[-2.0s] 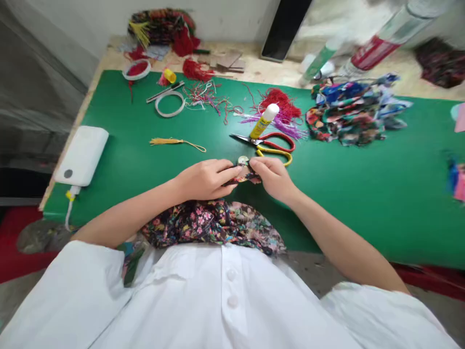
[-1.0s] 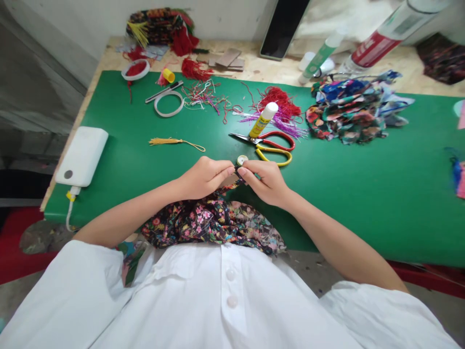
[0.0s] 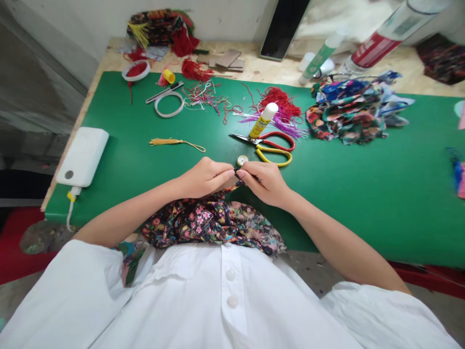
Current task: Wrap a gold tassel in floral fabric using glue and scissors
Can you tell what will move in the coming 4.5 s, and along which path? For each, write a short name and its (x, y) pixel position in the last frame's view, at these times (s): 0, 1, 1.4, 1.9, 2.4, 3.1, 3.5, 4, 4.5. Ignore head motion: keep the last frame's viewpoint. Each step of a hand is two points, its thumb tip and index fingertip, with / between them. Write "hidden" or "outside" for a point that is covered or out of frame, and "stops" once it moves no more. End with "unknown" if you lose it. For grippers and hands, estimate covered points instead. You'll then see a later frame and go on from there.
floral fabric-covered cardboard strip: (229, 184) (229, 186) (228, 184) (228, 187) (219, 164) (217, 161) (216, 154) (224, 149) (222, 149)
small yellow glue stick: (242, 162) (242, 162) (242, 162) (242, 162) (242, 162) (244, 161) (239, 174) (247, 166) (246, 164)
left hand: (234, 172)/(221, 182) (233, 175)/(217, 182) (231, 175)/(221, 182) (240, 174)/(231, 190) (232, 145)/(226, 161) (223, 136)/(237, 149) (210, 134)/(220, 129) (208, 120)/(221, 111) (218, 131)/(218, 115)
right hand: (237, 171)/(247, 183) (236, 172)/(247, 184) (237, 172)/(247, 183) (239, 172)/(247, 183) (242, 166)/(246, 156) (242, 166)/(243, 159) (234, 177)/(234, 172) (245, 169)/(243, 165) (242, 166)/(243, 163)

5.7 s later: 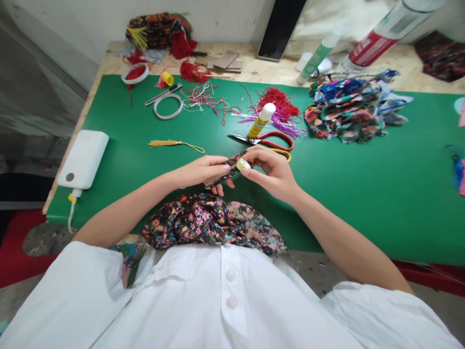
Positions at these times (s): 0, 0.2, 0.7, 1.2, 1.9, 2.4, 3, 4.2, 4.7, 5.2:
small yellow glue stick: (243, 166) (238, 172) (241, 168) (240, 165) (243, 172) (247, 163) (242, 167) (236, 176) (237, 182) (237, 186)
left hand: (237, 167)/(238, 172) (240, 174)/(235, 180) (238, 164)/(234, 165) (240, 170)/(233, 165) (239, 163)/(232, 169) (240, 166)/(232, 169) (236, 167)/(229, 173) (229, 174)/(222, 179) (231, 180)/(222, 183) (235, 185)/(225, 188)
right hand: (239, 169)/(240, 166) (234, 177)/(235, 169) (238, 171)/(240, 164) (238, 169)/(238, 161) (236, 177)/(242, 171) (240, 168)/(250, 162) (238, 170)/(245, 171) (228, 182)/(240, 178) (231, 193)/(243, 183) (237, 186)/(237, 183)

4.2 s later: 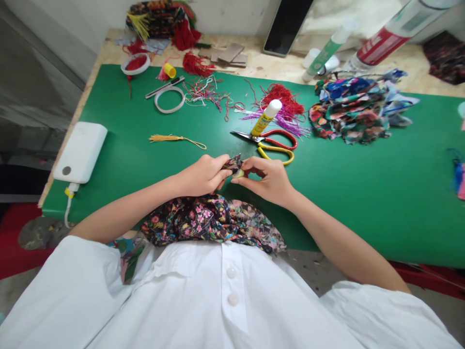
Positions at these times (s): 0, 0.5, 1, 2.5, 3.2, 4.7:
floral fabric-covered cardboard strip: (230, 168) (230, 174) (231, 175) (224, 160) (222, 160) (230, 168)
small yellow glue stick: (239, 174) (240, 180) (240, 184) (247, 163) (246, 163) hidden
left hand: (231, 172)/(225, 176) (234, 178)/(225, 181) (237, 183)/(228, 185) (243, 170)/(230, 163) (246, 166)/(231, 168) (240, 152)/(232, 164)
right hand: (231, 179)/(243, 176) (234, 191)/(246, 181) (241, 184)/(240, 181) (241, 170)/(256, 161) (234, 175)/(253, 165) (239, 164)/(246, 175)

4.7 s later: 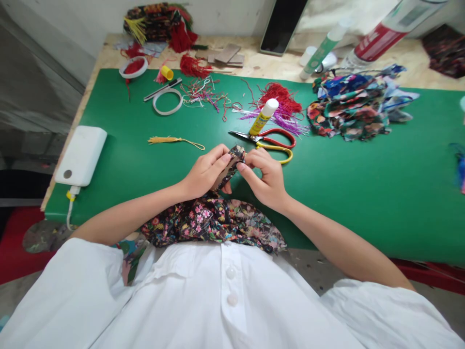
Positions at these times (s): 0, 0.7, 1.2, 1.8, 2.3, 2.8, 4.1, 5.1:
left hand: (237, 152)/(230, 165) (241, 160)/(227, 169) (240, 160)/(232, 167) (242, 164)/(229, 172) (244, 167)/(231, 174) (242, 163)/(234, 175) (240, 162)/(232, 180) (239, 172)/(235, 180)
right hand: (237, 164)/(244, 174) (235, 166)/(247, 176) (238, 165)/(247, 173) (230, 169)/(243, 174) (232, 167)/(244, 179) (228, 176)/(241, 179) (231, 170)/(244, 185) (234, 171)/(243, 183)

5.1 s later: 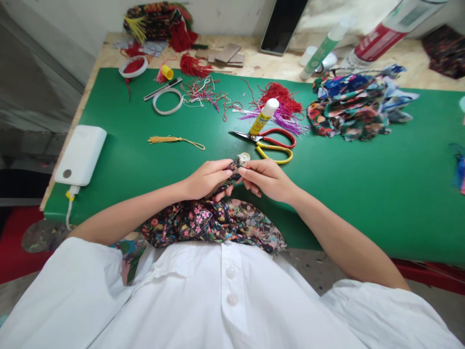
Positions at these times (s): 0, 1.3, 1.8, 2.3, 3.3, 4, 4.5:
floral fabric-covered cardboard strip: (230, 175) (219, 158) (222, 160) (226, 158) stops
left hand: (240, 171)/(236, 179) (228, 153)/(224, 155) (223, 163)/(226, 146) (234, 166)/(230, 168) (232, 167)/(229, 174) (232, 164)/(228, 171) (233, 165)/(228, 171)
right hand: (234, 170)/(243, 183) (242, 162)/(245, 155) (244, 165)/(241, 158) (240, 168)/(233, 159) (238, 167)/(241, 166) (239, 166)/(238, 163) (237, 167)/(237, 165)

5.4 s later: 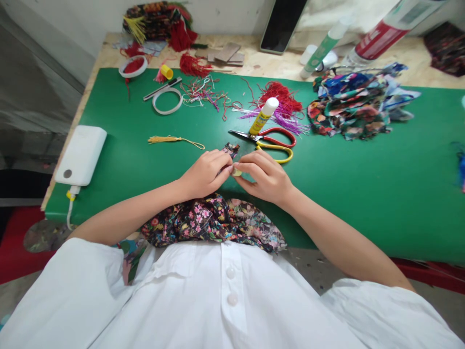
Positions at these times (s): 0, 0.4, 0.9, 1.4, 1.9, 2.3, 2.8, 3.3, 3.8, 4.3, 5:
floral fabric-covered cardboard strip: (228, 154) (228, 155) (228, 154) (221, 166) (221, 166) (220, 165) (225, 160) (226, 159) (224, 161) stops
small yellow glue stick: (238, 172) (236, 170) (243, 160) (244, 159) (249, 154) stops
left hand: (232, 167)/(229, 173) (231, 167)/(227, 175) (233, 163)/(230, 170) (229, 148)/(228, 156) (234, 150)/(230, 150) (239, 160)/(232, 159) (240, 169)/(234, 170) (240, 167)/(235, 172) (237, 165)/(233, 170) (234, 161)/(236, 157) (230, 159)/(229, 150)
right hand: (233, 175)/(230, 171) (234, 171)/(234, 174) (239, 164)/(244, 163) (242, 161)/(246, 161) (248, 158)/(245, 149) (238, 163)/(234, 151) (235, 171)/(236, 166) (243, 164)/(241, 170) (252, 156)/(250, 164) (365, 83)/(375, 81) (347, 115)/(346, 114)

